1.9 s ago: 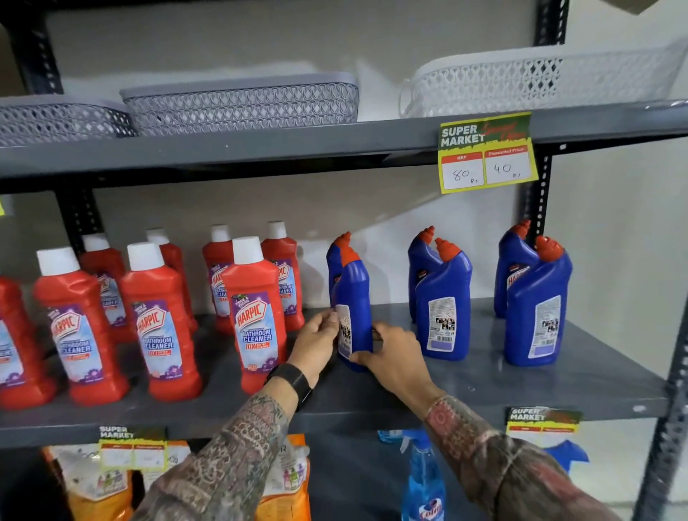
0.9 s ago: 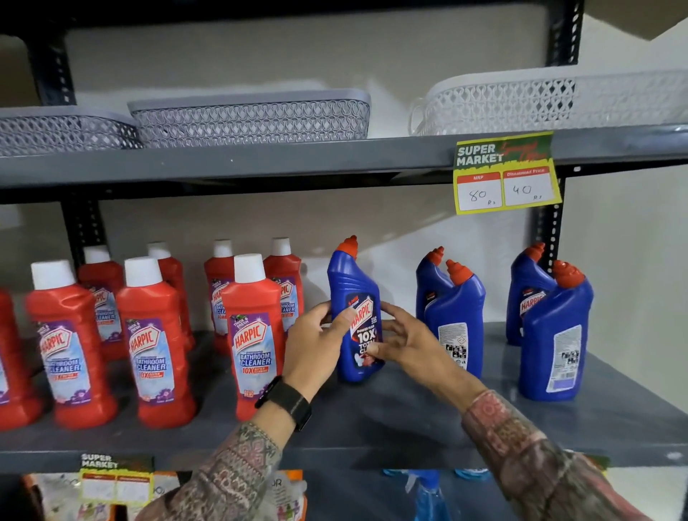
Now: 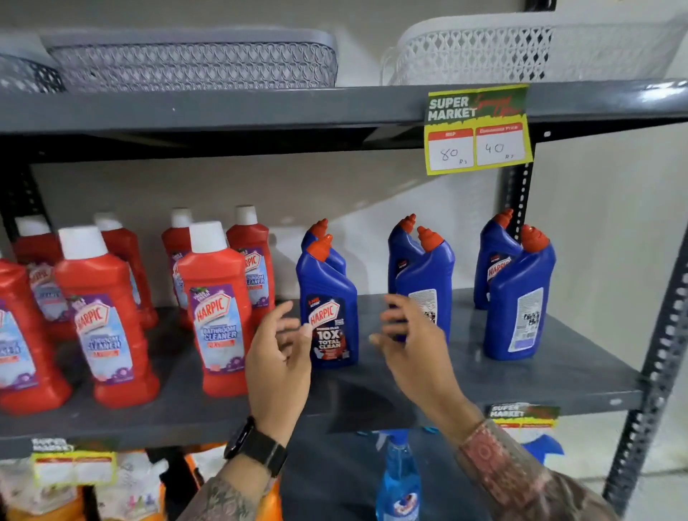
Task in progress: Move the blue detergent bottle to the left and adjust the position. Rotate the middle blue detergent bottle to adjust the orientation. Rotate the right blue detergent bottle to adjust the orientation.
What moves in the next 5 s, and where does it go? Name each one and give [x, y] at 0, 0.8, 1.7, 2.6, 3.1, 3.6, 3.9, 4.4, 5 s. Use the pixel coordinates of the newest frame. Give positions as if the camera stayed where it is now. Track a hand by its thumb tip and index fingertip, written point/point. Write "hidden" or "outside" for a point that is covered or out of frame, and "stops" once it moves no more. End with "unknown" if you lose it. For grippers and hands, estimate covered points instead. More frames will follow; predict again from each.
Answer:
blue Harpic bottle with red cap: [425, 293] [425, 294] [432, 283] [430, 298] [444, 301] stops
blue Harpic bottle with red cap: [519, 298] [519, 298] [519, 298] [519, 298] [518, 296] [539, 282] [531, 281] [534, 282] [534, 321]
left hand: [304, 327]/[292, 304] [417, 314]/[406, 293] [442, 293]/[434, 280] [411, 320]/[387, 290] [513, 320]/[490, 294] [554, 292]/[532, 284] [552, 291]/[543, 284] [538, 299]/[530, 285] [523, 340]/[513, 308]
right hand: [375, 337]/[383, 300] [425, 339]/[441, 313] [424, 333]/[440, 286] [454, 347]/[465, 305] [526, 341]/[536, 308] [536, 325]/[559, 301] [542, 340]/[540, 294] [540, 326]/[551, 287] [539, 350]/[544, 306]

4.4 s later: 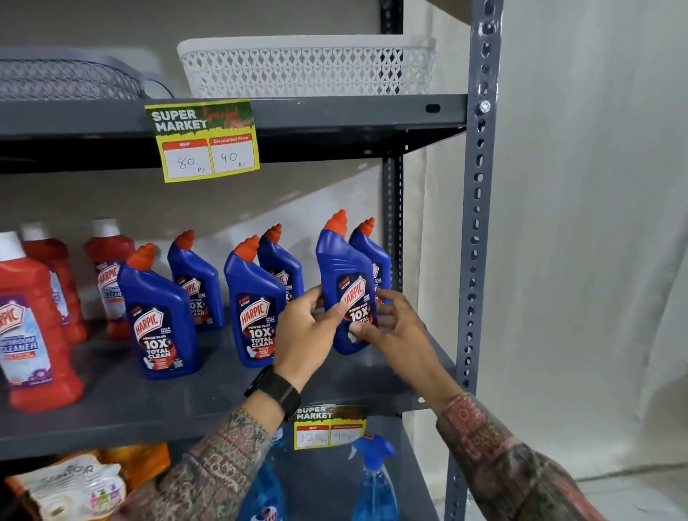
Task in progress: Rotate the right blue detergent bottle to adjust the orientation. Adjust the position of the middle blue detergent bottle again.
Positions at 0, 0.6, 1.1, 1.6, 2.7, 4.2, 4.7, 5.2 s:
blue Harpic bottle with red cap: [346, 286] [357, 324] [370, 301] [376, 306] stops
left hand: [344, 302]/[342, 289] [344, 343]/[342, 312] [362, 338]/[354, 311] [368, 349]/[356, 314] [239, 335]/[227, 303] [215, 352]/[215, 325] [139, 347]/[130, 319] [128, 364]/[130, 335]
right hand: [349, 329]/[375, 291] [360, 353]/[377, 310] [378, 337]/[387, 296] [388, 345]/[395, 309] [254, 344]/[278, 302] [267, 351]/[281, 336] [160, 353]/[180, 311] [155, 369]/[172, 332]

